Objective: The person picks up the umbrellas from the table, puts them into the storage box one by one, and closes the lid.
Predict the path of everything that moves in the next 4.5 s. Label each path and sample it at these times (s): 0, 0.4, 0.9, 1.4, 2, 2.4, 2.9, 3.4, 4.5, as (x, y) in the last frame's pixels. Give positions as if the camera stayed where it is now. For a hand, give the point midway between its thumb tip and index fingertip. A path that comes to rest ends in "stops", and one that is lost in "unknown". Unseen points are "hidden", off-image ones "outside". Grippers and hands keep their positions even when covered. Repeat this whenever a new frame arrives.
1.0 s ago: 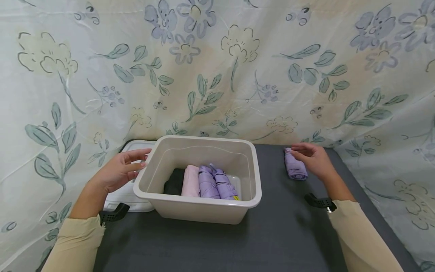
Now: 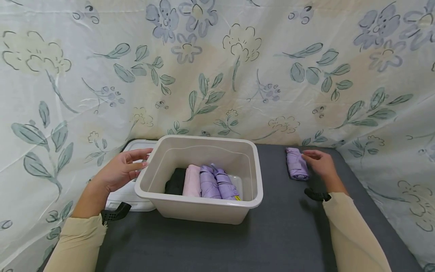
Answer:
right hand: (305, 154) (302, 156) (299, 157) (297, 159) (295, 159) stops

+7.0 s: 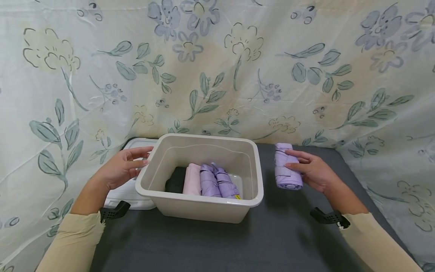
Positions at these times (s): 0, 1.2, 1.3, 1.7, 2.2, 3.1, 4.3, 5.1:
lilac folded umbrella: (287, 166) (263, 156) (257, 157) (245, 158) (236, 162) (227, 174) (228, 181) (228, 181)
left hand: (154, 155) (153, 155) (153, 155) (153, 155) (153, 155) (153, 156) (153, 155) (144, 167)
right hand: (288, 157) (261, 146) (255, 147) (241, 149) (230, 155) (222, 165) (229, 173) (234, 161)

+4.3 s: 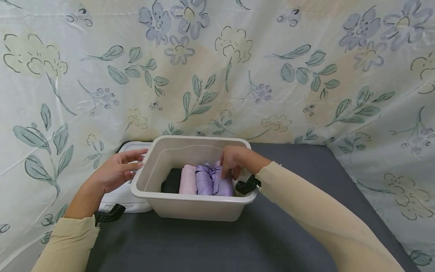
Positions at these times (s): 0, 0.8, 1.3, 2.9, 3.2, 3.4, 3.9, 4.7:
white box lid with grey handle: (131, 175) (131, 175) (131, 175) hidden (131, 173) (130, 173) (131, 166) (126, 159)
left hand: (148, 157) (139, 169) (139, 171) unknown
right hand: (223, 172) (228, 160) (235, 158) (242, 203) stops

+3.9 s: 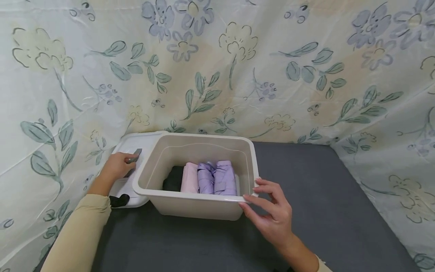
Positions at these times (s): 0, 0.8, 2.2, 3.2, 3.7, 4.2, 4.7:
white box lid with grey handle: (133, 164) (127, 157) (126, 150) (143, 142) (168, 145) (183, 145) (195, 151)
left hand: (137, 160) (130, 154) (126, 145) (140, 138) (165, 142) (181, 144) (195, 150)

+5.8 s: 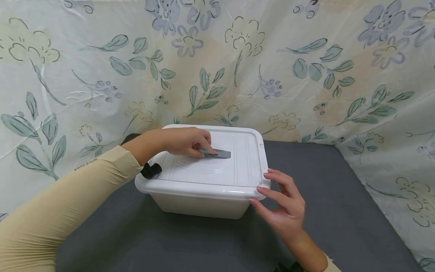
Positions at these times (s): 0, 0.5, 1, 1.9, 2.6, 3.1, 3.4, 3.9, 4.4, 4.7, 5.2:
left hand: (210, 157) (209, 159) (207, 162) (207, 160) (192, 149) (173, 145) stops
right hand: (257, 196) (252, 198) (248, 202) (248, 201) (249, 204) (250, 201) stops

